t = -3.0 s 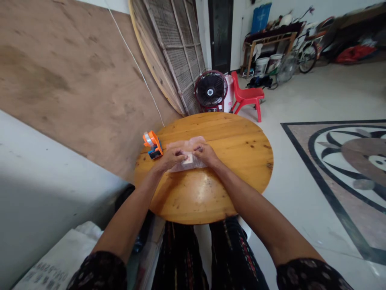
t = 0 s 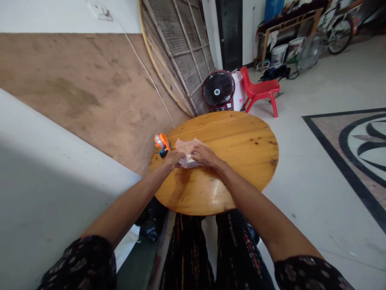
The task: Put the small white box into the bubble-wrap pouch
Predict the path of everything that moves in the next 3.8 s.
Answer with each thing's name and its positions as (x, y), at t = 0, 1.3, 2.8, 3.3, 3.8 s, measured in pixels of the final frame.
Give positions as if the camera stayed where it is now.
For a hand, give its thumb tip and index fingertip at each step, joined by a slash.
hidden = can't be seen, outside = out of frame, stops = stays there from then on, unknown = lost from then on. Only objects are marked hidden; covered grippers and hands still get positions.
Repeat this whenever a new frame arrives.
bubble-wrap pouch: (189, 153) (194, 151) (196, 152) (197, 153) (199, 154)
left hand: (187, 156)/(184, 156) (188, 159)/(190, 157) (187, 161)/(189, 158) (187, 162)/(190, 158) (187, 161)/(193, 154)
right hand: (191, 157)/(190, 155) (196, 151)/(192, 151) (200, 149)/(199, 146) (192, 142)/(194, 143) (199, 139)/(198, 139)

